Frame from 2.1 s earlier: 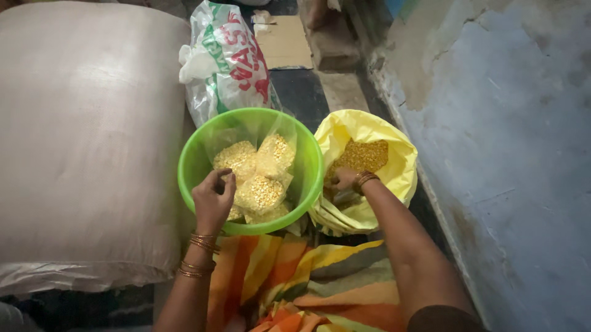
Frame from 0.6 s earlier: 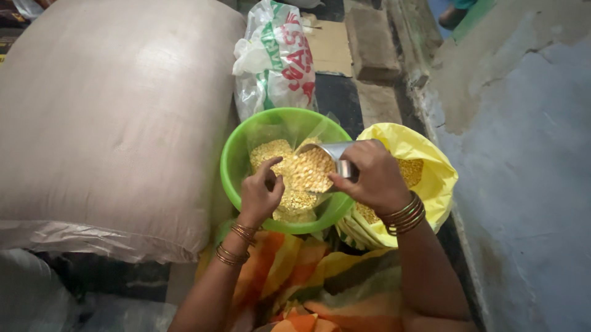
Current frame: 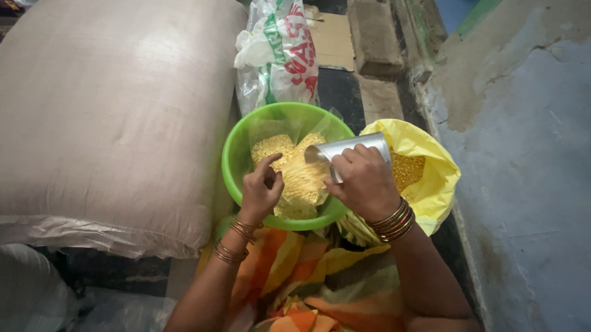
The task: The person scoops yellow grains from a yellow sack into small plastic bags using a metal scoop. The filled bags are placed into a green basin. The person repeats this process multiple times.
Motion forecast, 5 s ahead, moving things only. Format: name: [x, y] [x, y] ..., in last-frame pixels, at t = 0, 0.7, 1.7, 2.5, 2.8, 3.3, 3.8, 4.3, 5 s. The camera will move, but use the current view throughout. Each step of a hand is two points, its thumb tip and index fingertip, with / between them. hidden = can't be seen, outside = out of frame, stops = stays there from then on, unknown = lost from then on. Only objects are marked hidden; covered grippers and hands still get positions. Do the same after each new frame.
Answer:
metal scoop cup: [345, 155] [399, 188] [388, 192] stops
small clear plastic grain bag: [297, 189] [303, 191] [285, 182] [278, 182] [282, 185] [266, 184] [271, 186] [277, 183] [277, 183]
small clear plastic grain bag: hidden hidden hidden hidden hidden hidden [276, 307] [392, 174] [415, 171]
left hand: [280, 174]/[280, 154] [289, 177]/[283, 158] [259, 160]/[261, 146] [261, 155]/[261, 146] [287, 175]/[290, 167] [304, 189]/[303, 187] [304, 192]/[307, 186] [335, 206]/[340, 199] [387, 166]/[388, 167]
right hand: [326, 184]/[339, 172] [402, 157]/[413, 139] [315, 181]/[329, 181] [300, 213]/[290, 207] outside outside [295, 294]/[292, 282] [415, 161]/[412, 158] [452, 155]/[442, 147]

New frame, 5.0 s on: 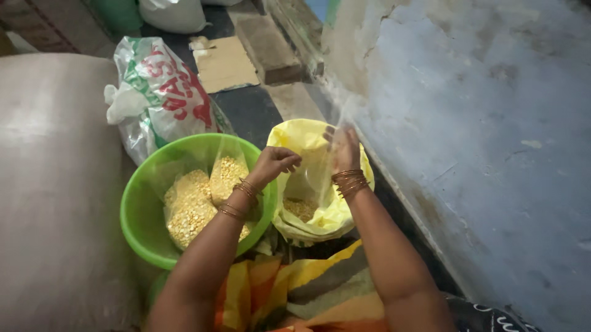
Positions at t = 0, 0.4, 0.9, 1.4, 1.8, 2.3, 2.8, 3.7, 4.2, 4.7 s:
small clear plastic grain bag: [325, 152] [319, 154] [309, 157] [309, 167] [299, 175] [302, 167] [313, 160] [301, 133] [299, 128] [305, 124]
left hand: [296, 158]/[299, 159] [304, 170]/[308, 168] [296, 151]/[296, 147] [303, 154]/[292, 161] [304, 158]/[298, 157] [288, 154]/[287, 127] [294, 161]/[299, 160] [268, 148]/[268, 122] [268, 147]/[268, 118] [273, 147]/[272, 122]
right hand: [347, 125]/[339, 121] [350, 125]/[349, 123] [327, 133]/[324, 131] [320, 132]/[323, 116] [301, 140]/[303, 135] [304, 151]/[297, 151] [327, 127]/[328, 127] [289, 180]/[294, 173] [295, 154]/[302, 151] [317, 160]/[313, 149]

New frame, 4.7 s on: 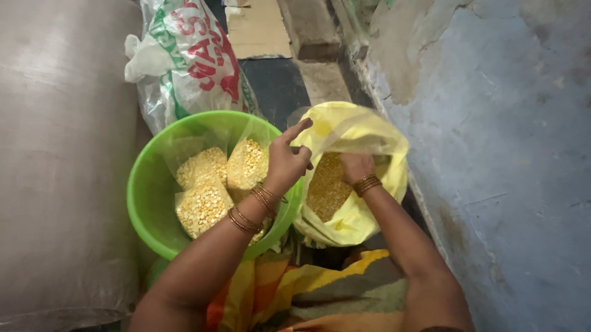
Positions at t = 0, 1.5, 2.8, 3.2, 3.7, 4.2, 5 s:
metal scoop cup: hidden [377, 172] [388, 191] [387, 187] [389, 186] [397, 178] [359, 185]
small clear plastic grain bag: [346, 131] [330, 114] [339, 200] [338, 200] [339, 201] [342, 195] [334, 164]
left hand: [305, 150]/[308, 121] [302, 148]/[288, 117] [344, 185]/[340, 186] [346, 182]/[347, 178] [344, 181]/[351, 165] [341, 178]/[346, 156] [326, 151]/[313, 132]
right hand: [343, 164]/[340, 151] [413, 156]/[409, 161] [399, 169]/[411, 179] [390, 168]/[407, 176] [383, 170]/[399, 171] [395, 167]/[409, 169] [325, 199]/[326, 199]

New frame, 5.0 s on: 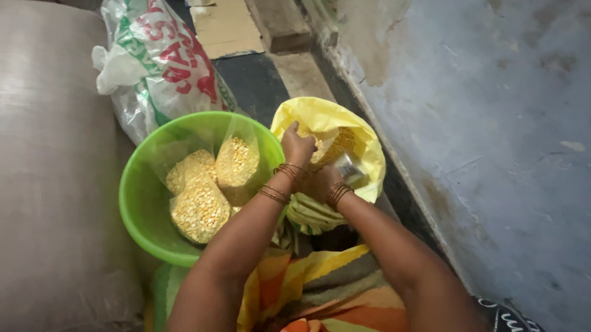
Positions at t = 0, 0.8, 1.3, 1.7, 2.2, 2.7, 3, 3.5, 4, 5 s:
metal scoop cup: [345, 170] [340, 176] [367, 140] [376, 128] [378, 155] [313, 199] stops
small clear plastic grain bag: [319, 150] [325, 146] [326, 162] [326, 164] [327, 159] [328, 153] [324, 153] [349, 148] [311, 168] [255, 193]
left hand: [309, 138]/[295, 121] [313, 146]/[307, 125] [320, 152]/[318, 130] [323, 151]/[319, 131] [320, 149]/[316, 127] [316, 144]/[310, 123] [314, 136]/[319, 117] [290, 102]/[296, 86] [178, 199]/[182, 184] [191, 204]/[179, 179]
right hand: [313, 186]/[314, 186] [349, 163]/[349, 161] [376, 140]/[385, 133] [357, 143]/[369, 134] [385, 156]/[397, 149] [356, 146]/[350, 134] [345, 146]/[348, 144] [378, 100]/[377, 111] [378, 78]/[363, 113] [282, 129]/[279, 146]

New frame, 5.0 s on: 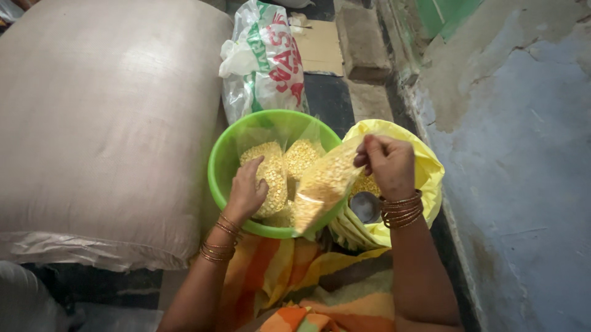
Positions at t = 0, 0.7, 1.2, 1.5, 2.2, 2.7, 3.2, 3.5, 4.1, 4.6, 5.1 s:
small clear plastic grain bag: [327, 183] [308, 189] [309, 186] [310, 186] [308, 189] [309, 187] [313, 188] [312, 187] [303, 198] [308, 190] [310, 186]
left hand: [263, 180]/[260, 157] [263, 175]/[260, 158] [262, 177]/[261, 164] [259, 175]/[259, 162] [260, 176]/[261, 166] [289, 168]/[291, 155] [316, 168]/[313, 165] [320, 150]/[311, 151] [313, 156]/[308, 156] [318, 140]/[312, 148] [322, 136]/[316, 142]
right hand: [367, 136]/[359, 150] [283, 213]/[284, 211] [333, 171]/[325, 160] [336, 179]/[328, 170] [325, 184]/[336, 191] [331, 166]/[316, 154] [341, 156]/[343, 154] [347, 146]/[345, 146] [302, 201]/[307, 185] [312, 162]/[317, 170] [400, 161]/[394, 160]

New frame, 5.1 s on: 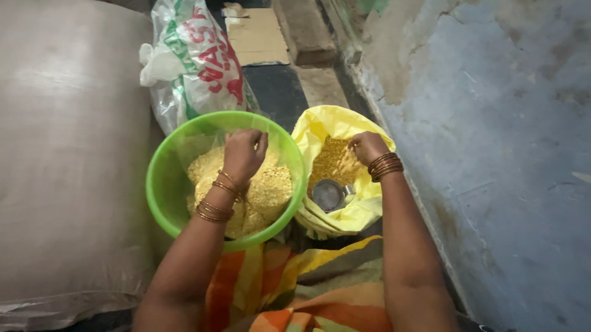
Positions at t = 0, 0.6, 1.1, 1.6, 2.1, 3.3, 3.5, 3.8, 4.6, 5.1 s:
left hand: [266, 137]/[262, 144] [267, 137]/[263, 142] [271, 134]/[268, 137] [241, 285]/[241, 266] [175, 321]/[161, 312] [82, 331]/outside [83, 280]/[36, 273] [122, 277]/[89, 261] [249, 309]/[245, 283] [259, 289]/[255, 261]
right hand: [354, 145]/[348, 145] [356, 136]/[348, 143] [361, 140]/[355, 139] [356, 154]/[352, 151] [265, 268]/[257, 265] [279, 311]/[287, 309] outside outside [244, 325]/[254, 320] outside

